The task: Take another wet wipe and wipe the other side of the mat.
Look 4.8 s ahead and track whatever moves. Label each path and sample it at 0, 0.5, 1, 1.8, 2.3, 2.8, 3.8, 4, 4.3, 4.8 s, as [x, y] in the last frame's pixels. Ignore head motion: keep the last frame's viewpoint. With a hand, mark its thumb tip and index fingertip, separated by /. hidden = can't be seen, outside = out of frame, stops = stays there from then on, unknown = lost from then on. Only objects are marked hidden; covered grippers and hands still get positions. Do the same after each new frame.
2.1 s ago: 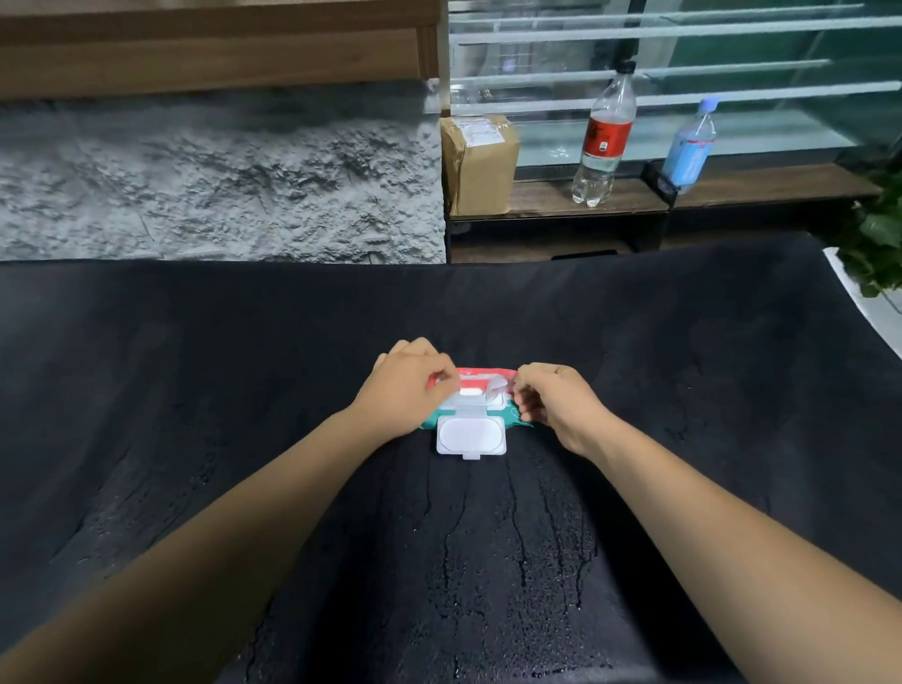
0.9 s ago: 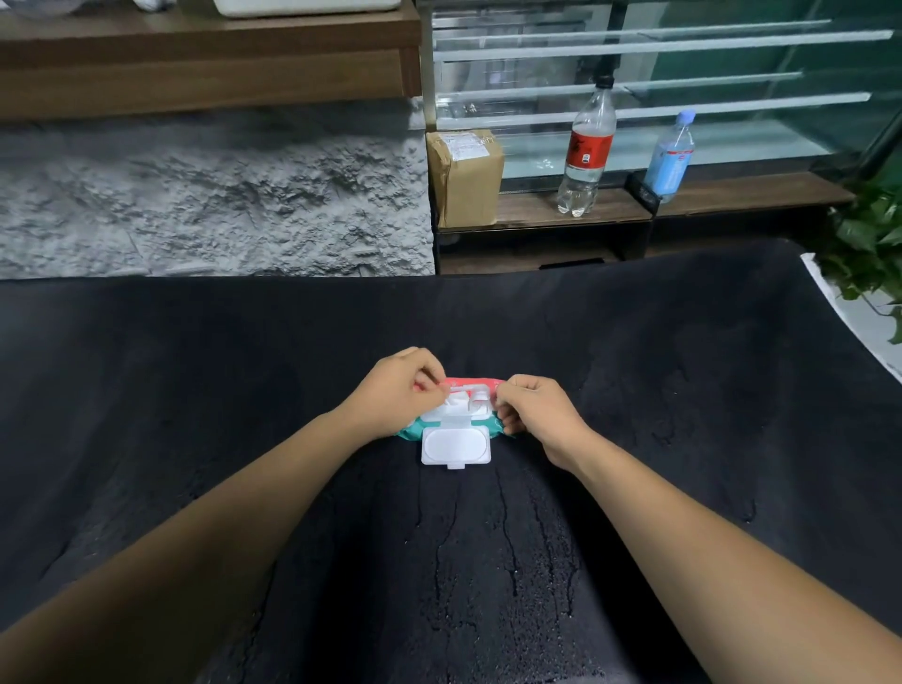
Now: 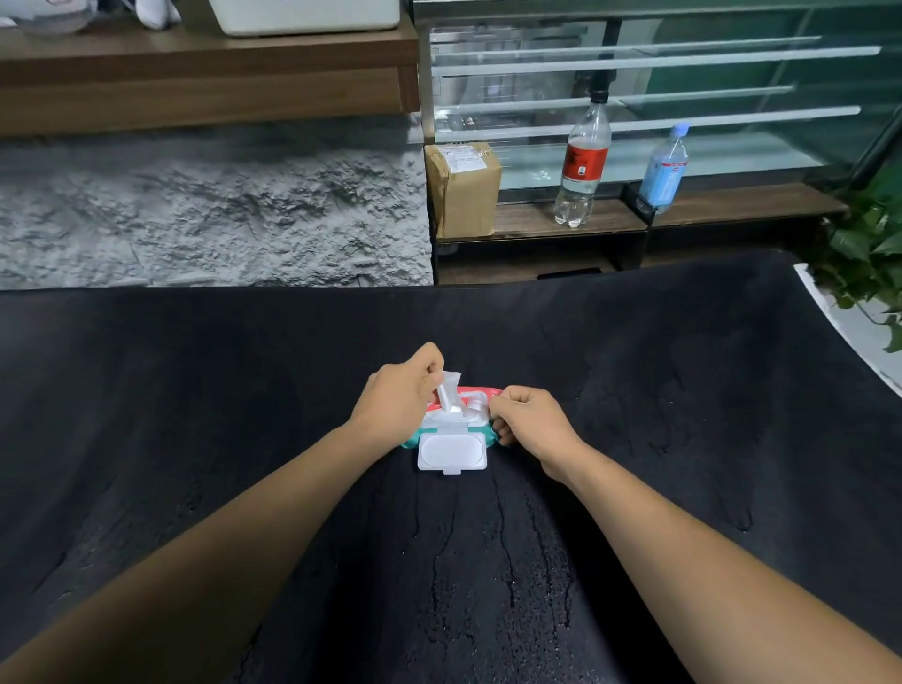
pink and teal wet wipe pack: [450, 420] [448, 418] [441, 417] [441, 417] [443, 416] [445, 416] [413, 248] [367, 95] outside [331, 13]
white wet wipe: [448, 391] [436, 352] [381, 354] [383, 381] [374, 386] [370, 390] [347, 293] [332, 242] [316, 211] [317, 217]
left hand: [432, 371]/[427, 375] [415, 323]/[412, 329] [356, 325]/[355, 335] [359, 352]/[357, 363] [349, 354]/[347, 366] [346, 358]/[344, 370] [313, 265]/[315, 279] [294, 208]/[297, 221] [280, 174]/[279, 191] [285, 181]/[284, 196]
right hand: [495, 413]/[495, 422] [496, 409]/[497, 419] [451, 401]/[451, 411] [437, 456]/[430, 406] [438, 401]/[429, 367] [432, 431]/[439, 407] [451, 244]/[430, 241] [413, 90]/[384, 87] outside [375, 16]/[355, 18]

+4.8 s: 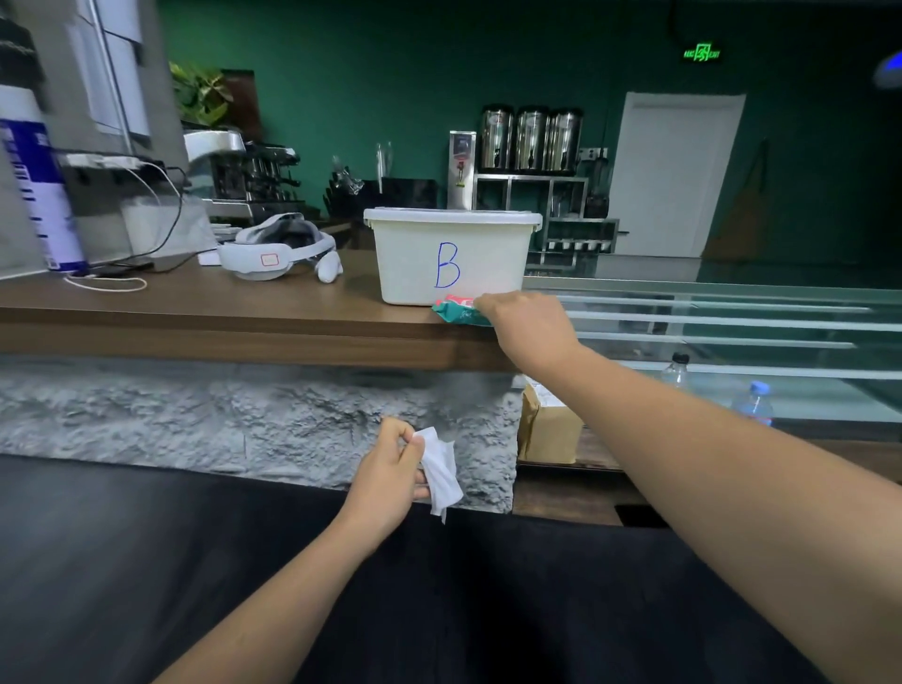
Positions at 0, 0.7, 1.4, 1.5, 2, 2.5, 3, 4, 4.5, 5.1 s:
white wet wipe: [440, 471] [481, 564] outside outside outside outside outside [842, 573] [791, 570] [860, 556]
left hand: [418, 435]/[415, 449] [466, 521]/[464, 533] outside outside outside outside outside/[641, 663] [786, 580]/[775, 551] stops
right hand: [514, 318]/[497, 316] [481, 563]/[480, 532] outside outside outside outside outside [879, 590]/[855, 577] [822, 598]/[786, 566] [894, 585]/[859, 553]

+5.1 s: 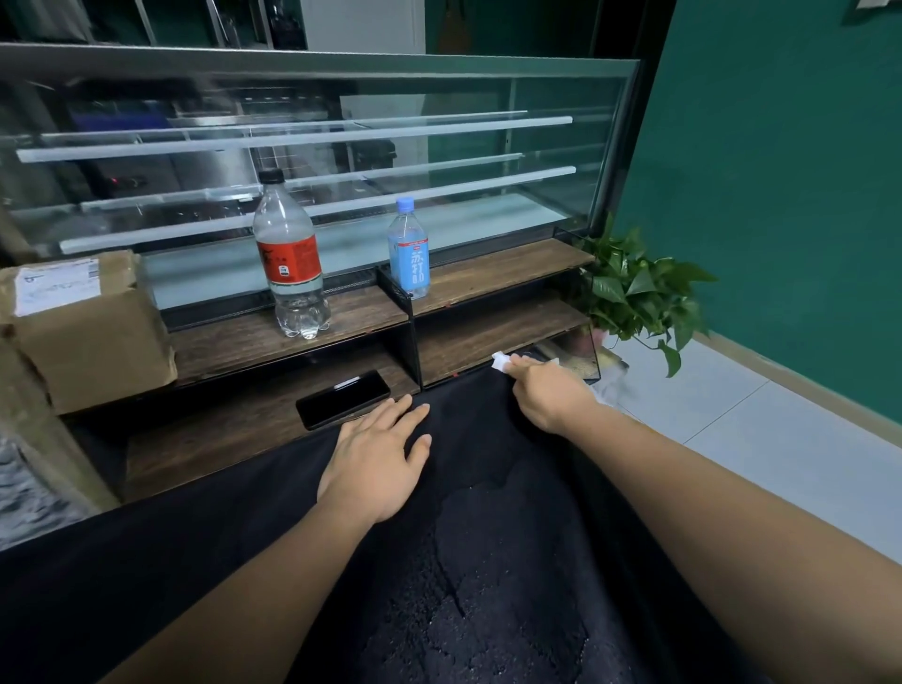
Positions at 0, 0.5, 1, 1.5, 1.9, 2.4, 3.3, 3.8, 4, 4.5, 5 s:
white wet wipe: [502, 362] [509, 361] [452, 422] [525, 391] [535, 374] [496, 447] [541, 389] [543, 391] [559, 425] [529, 510] [586, 479]
left hand: [424, 430]/[422, 398] [424, 429]/[421, 397] [425, 430]/[422, 398] [425, 430]/[422, 398] [424, 430]/[422, 399] [424, 432]/[422, 402] [423, 433]/[422, 403] [421, 434]/[420, 403] [423, 436]/[421, 408] [489, 467]/[484, 431] [498, 485]/[489, 448]
right hand: [526, 380]/[504, 359] [530, 390]/[520, 388] [482, 448]/[460, 428] [556, 411]/[535, 393] [558, 402]/[544, 393] [527, 479]/[501, 446] [572, 411]/[552, 392] [575, 414]/[562, 417] [594, 455]/[580, 451] [566, 555]/[538, 520] [627, 512]/[595, 480]

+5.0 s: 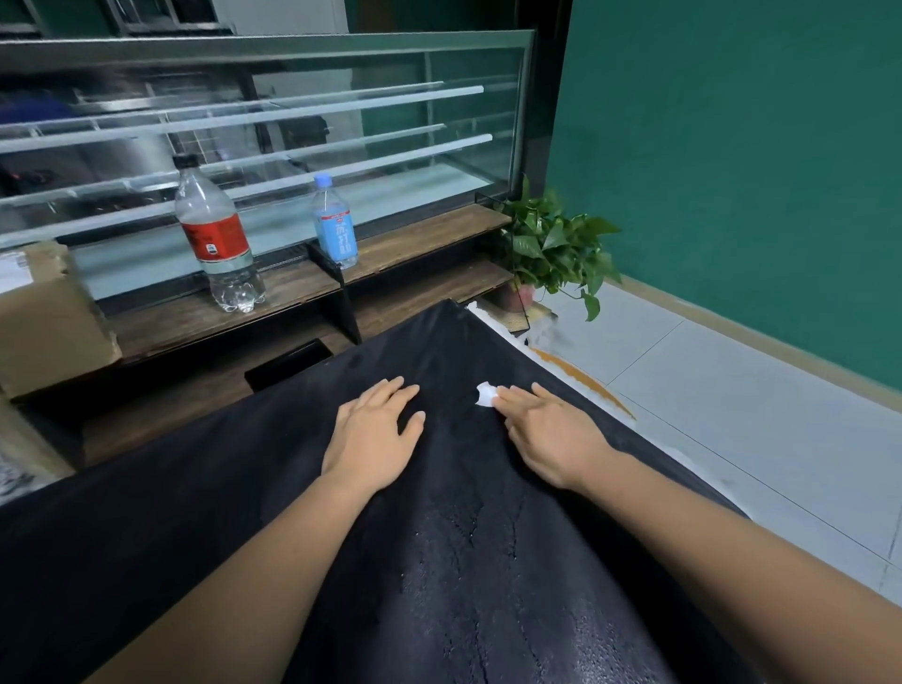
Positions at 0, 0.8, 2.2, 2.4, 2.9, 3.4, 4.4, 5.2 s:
white wet wipe: [486, 395] [495, 401] [521, 448] [517, 478] [567, 417] [570, 469] [610, 434] [601, 577]
left hand: [418, 410]/[412, 383] [416, 410]/[410, 383] [415, 411]/[411, 386] [417, 412]/[412, 387] [416, 412]/[411, 387] [416, 412]/[411, 388] [534, 474]/[526, 434] [532, 476]/[525, 437]
right hand: [516, 414]/[495, 395] [521, 429]/[505, 410] [555, 485]/[528, 455] [557, 521]/[529, 491] [600, 445]/[582, 426] [608, 509]/[579, 477] [648, 472]/[629, 455] [661, 643]/[619, 593]

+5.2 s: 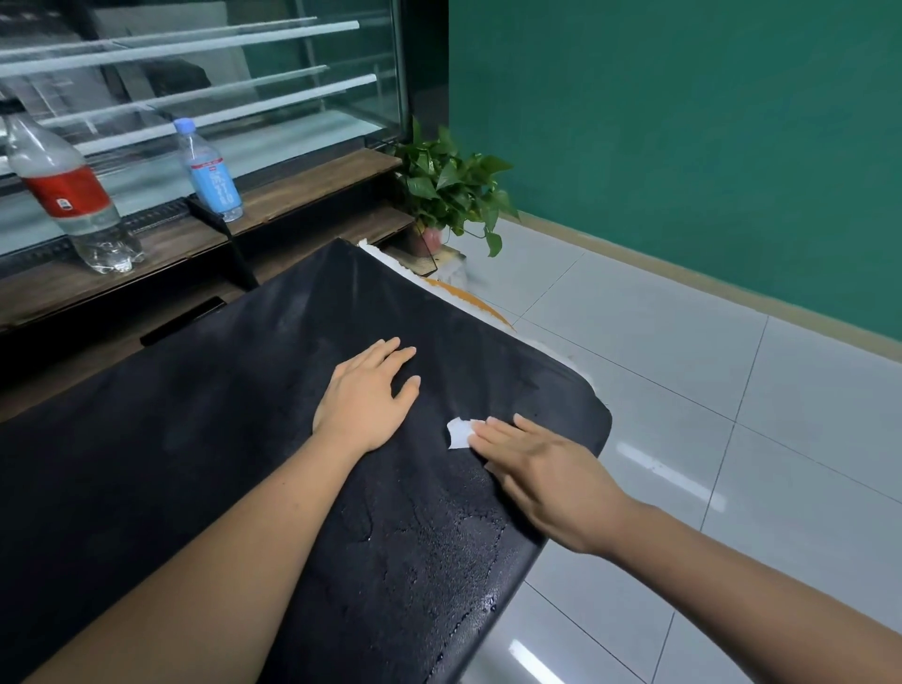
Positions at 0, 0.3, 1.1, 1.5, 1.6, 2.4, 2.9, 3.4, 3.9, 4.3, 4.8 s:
white wet wipe: [461, 433] [506, 381] [499, 429] [514, 435] [531, 411] [551, 431] [569, 420] [582, 387] [580, 394] [482, 398] [424, 369]
left hand: [412, 374]/[408, 345] [411, 373]/[408, 345] [411, 374]/[408, 346] [412, 374]/[407, 347] [412, 374]/[407, 347] [412, 375]/[408, 347] [412, 375]/[409, 347] [410, 374]/[407, 348] [442, 387]/[448, 355] [480, 412]/[478, 392] [415, 387]/[419, 359]
right hand: [503, 467]/[477, 444] [544, 413]/[520, 390] [538, 474]/[513, 445] [561, 466]/[529, 436] [574, 441]/[545, 412] [582, 480]/[563, 437] [595, 467]/[579, 425] [603, 420]/[590, 411] [597, 398]/[584, 397] [501, 379]/[494, 375] [513, 355]/[493, 335]

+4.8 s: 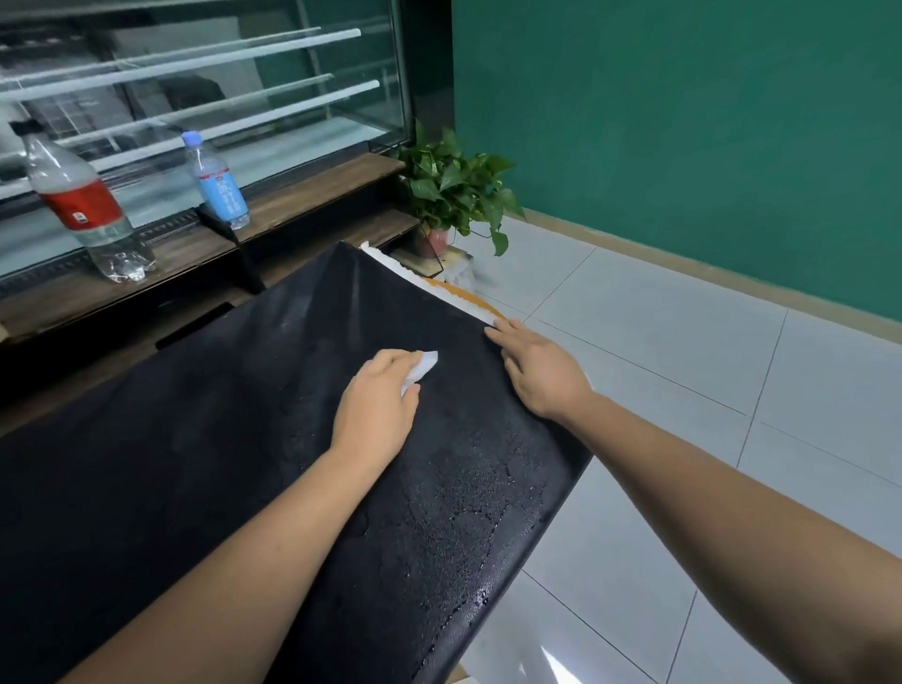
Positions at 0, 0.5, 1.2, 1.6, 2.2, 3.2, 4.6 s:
white wet wipe: [420, 368] [480, 395] [557, 469] [458, 430] [399, 397] [535, 507] [514, 524]
left hand: [412, 386]/[416, 359] [451, 435]/[485, 393] [515, 518]/[554, 503] [421, 459]/[456, 439] [367, 422]/[396, 384] [513, 510]/[527, 522] [491, 524]/[508, 533]
right hand: [510, 353]/[491, 333] [505, 356]/[487, 331] [504, 355]/[487, 332] [504, 355]/[488, 333] [503, 355]/[487, 334] [501, 357]/[487, 334] [453, 359]/[456, 342]

